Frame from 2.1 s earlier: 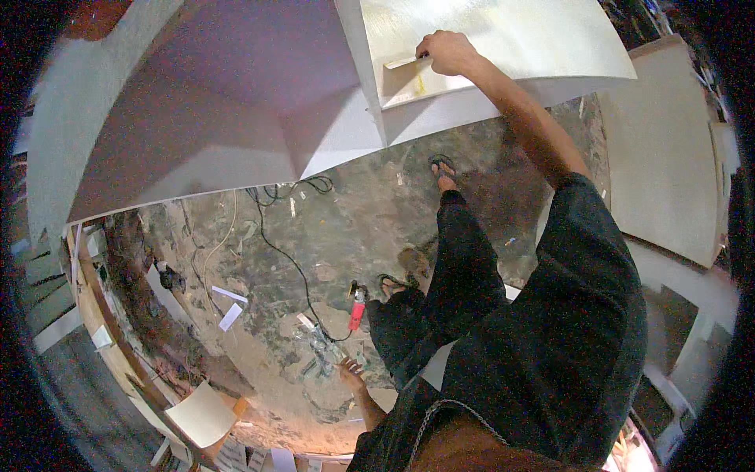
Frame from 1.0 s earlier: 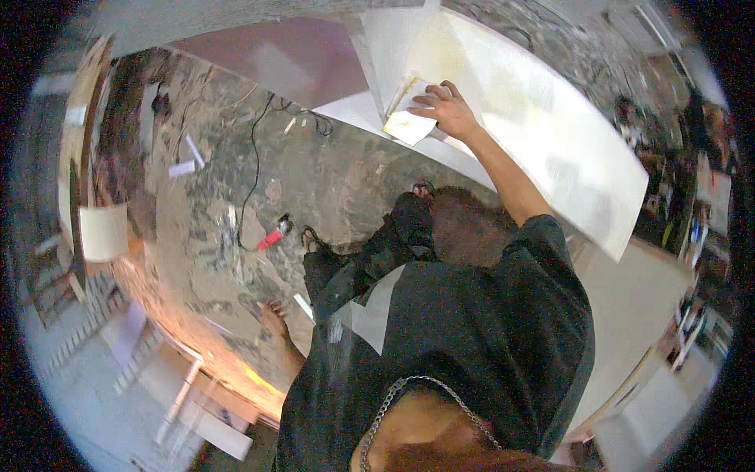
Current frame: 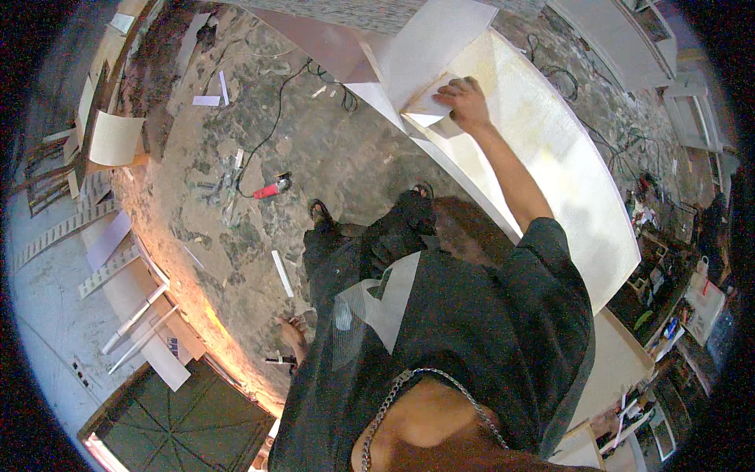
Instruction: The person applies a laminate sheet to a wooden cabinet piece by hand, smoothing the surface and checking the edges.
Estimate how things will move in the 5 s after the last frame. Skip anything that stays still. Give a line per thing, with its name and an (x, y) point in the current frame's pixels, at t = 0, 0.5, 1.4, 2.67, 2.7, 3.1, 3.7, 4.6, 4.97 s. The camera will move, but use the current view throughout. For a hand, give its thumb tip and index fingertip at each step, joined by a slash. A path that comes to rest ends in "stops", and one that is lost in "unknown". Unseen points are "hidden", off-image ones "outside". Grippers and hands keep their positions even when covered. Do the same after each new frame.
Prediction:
white glue spreader card: (427, 104) (411, 137) (430, 196) (402, 316) (389, 316) (447, 127) (449, 96) (401, 283) (388, 326)
left hand: (278, 316)/(292, 312) (260, 288)/(275, 287) (227, 170)/(242, 176) (202, 208)/(212, 212) (203, 206)/(213, 211) (264, 147)/(275, 153) (320, 222)/(323, 231) (281, 223)/(288, 232) (296, 215)/(299, 224)
right hand: (449, 109)/(437, 102) (429, 145)/(417, 133) (422, 220)/(434, 203) (392, 320)/(401, 320) (387, 325)/(398, 326) (456, 157)/(460, 134) (451, 107)/(450, 101) (418, 217)/(421, 211) (388, 332)/(396, 333)

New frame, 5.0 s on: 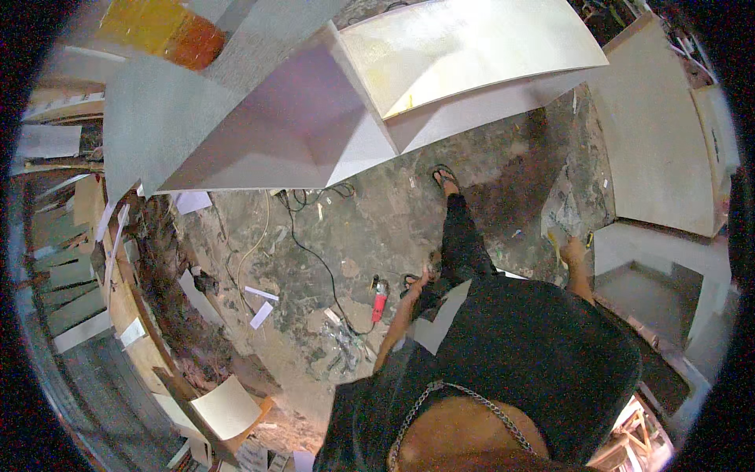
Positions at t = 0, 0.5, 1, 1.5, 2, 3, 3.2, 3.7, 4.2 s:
white glue spreader card: (554, 244) (484, 134) (514, 123) (529, 140) (529, 144) (385, 96) (391, 97) (558, 238) (459, 116)
left hand: (417, 274)/(426, 278) (400, 176)/(406, 185) (380, 128)/(384, 139) (387, 124)/(387, 134) (387, 148)/(389, 153) (369, 250)/(379, 243) (372, 276)/(380, 270) (387, 381)/(397, 374) (354, 244)/(362, 236)
right hand: (560, 246)/(563, 239) (500, 141)/(493, 133) (525, 133)/(518, 124) (537, 149)/(536, 142) (537, 154)/(535, 149) (408, 89)/(392, 90) (411, 94)/(394, 93) (552, 200)/(548, 196) (466, 121)/(460, 112)

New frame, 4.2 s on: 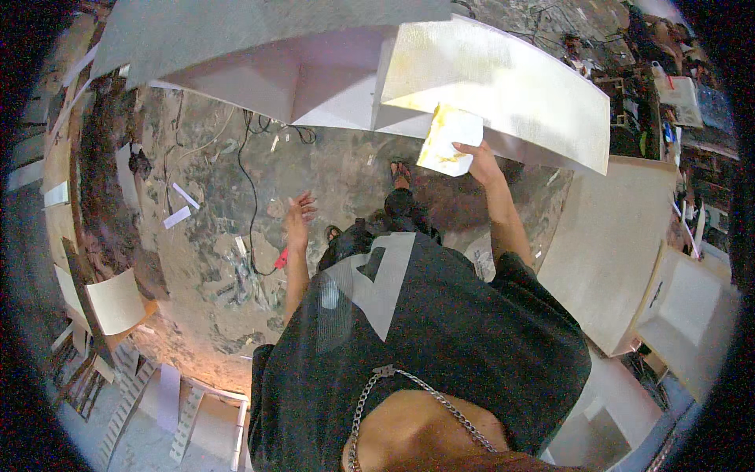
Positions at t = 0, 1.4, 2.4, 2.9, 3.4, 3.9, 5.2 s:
white glue spreader card: (451, 140) (503, 124) (469, 84) (582, 2) hidden hidden hidden
left hand: (296, 201)/(306, 196) (428, 151)/(409, 129) (349, 144)/(339, 134) (212, 21)/(177, 14) outside (118, 7)/outside (296, 197)/(276, 208)
right hand: (454, 148)/(453, 137) (505, 132)/(506, 126) (476, 90)/(474, 79) (588, 15)/(588, 8) unknown

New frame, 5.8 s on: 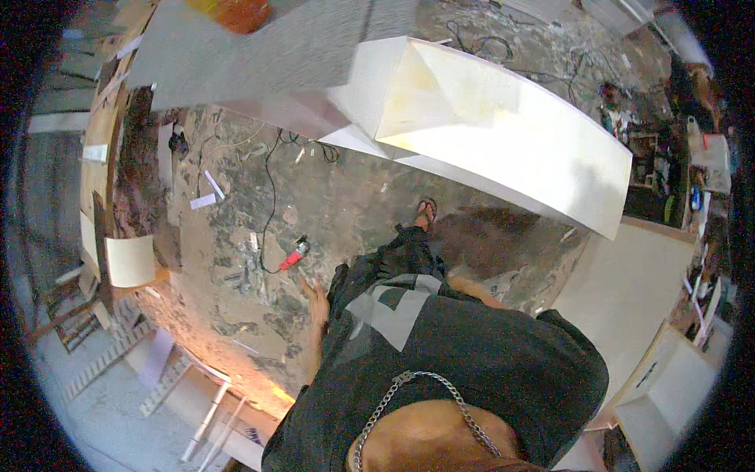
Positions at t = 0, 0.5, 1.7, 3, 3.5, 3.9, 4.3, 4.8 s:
left hand: (314, 282)/(300, 279) (306, 320)/(297, 318) (335, 268)/(302, 262) (415, 58)/(402, 38) (407, 65)/(399, 43) (412, 64)/(403, 44) (408, 45)/(403, 29) (411, 60)/(402, 41)
right hand: (443, 284)/(443, 272) (419, 320)/(420, 315) (372, 256)/(363, 259) (458, 267)/(455, 264) (464, 259)/(459, 261) (460, 267)/(456, 265) (464, 267)/(461, 270) (464, 258)/(458, 259)

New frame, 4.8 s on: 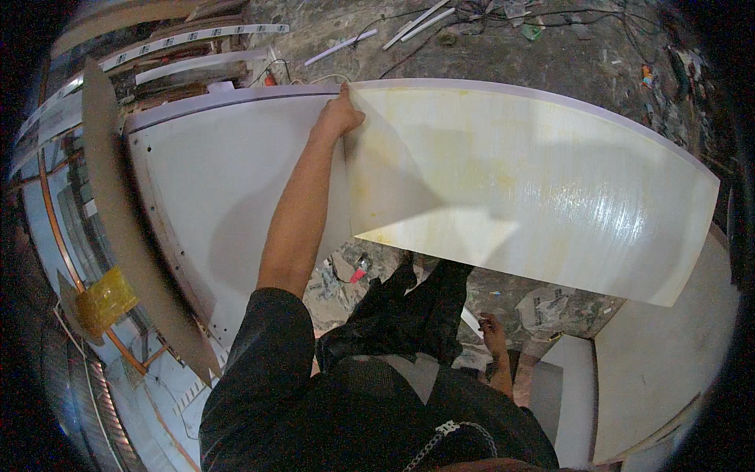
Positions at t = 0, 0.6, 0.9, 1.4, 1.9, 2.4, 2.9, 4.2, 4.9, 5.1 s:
left hand: (357, 116)/(340, 85) (363, 120)/(344, 87) (357, 125)/(339, 92) (356, 120)/(339, 90) (349, 109)/(337, 84) (352, 120)/(333, 88) (345, 107)/(331, 75) (355, 116)/(341, 90) (338, 118)/(334, 103) (343, 114)/(336, 99)

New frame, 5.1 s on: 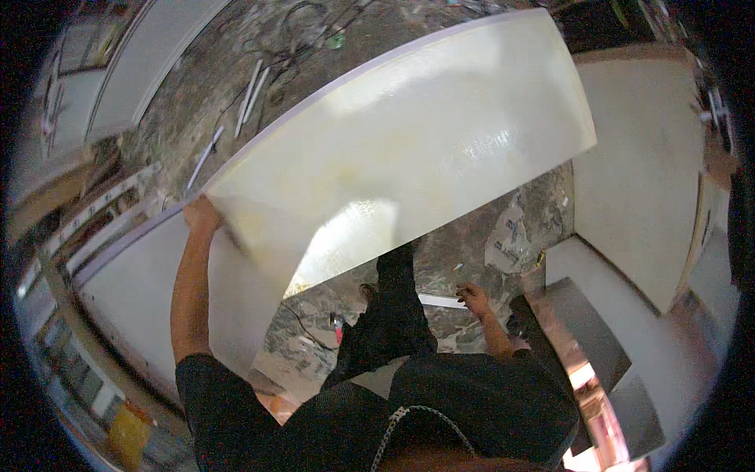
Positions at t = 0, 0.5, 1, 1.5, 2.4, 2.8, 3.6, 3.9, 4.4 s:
left hand: (215, 218)/(205, 210) (210, 219)/(198, 213) (317, 308)/(306, 291) (308, 446)/(294, 434) (435, 385)/(417, 373) (599, 253)/(593, 237) (620, 152)/(607, 123) (616, 148)/(606, 118) (609, 161)/(605, 130)
right hand: (459, 287)/(457, 285) (460, 301)/(459, 300) (461, 261)/(462, 261) (410, 250)/(415, 245) (533, 246)/(533, 238) (588, 246)/(586, 240) (621, 145)/(615, 142) (621, 153)/(615, 151) (622, 161)/(617, 159)

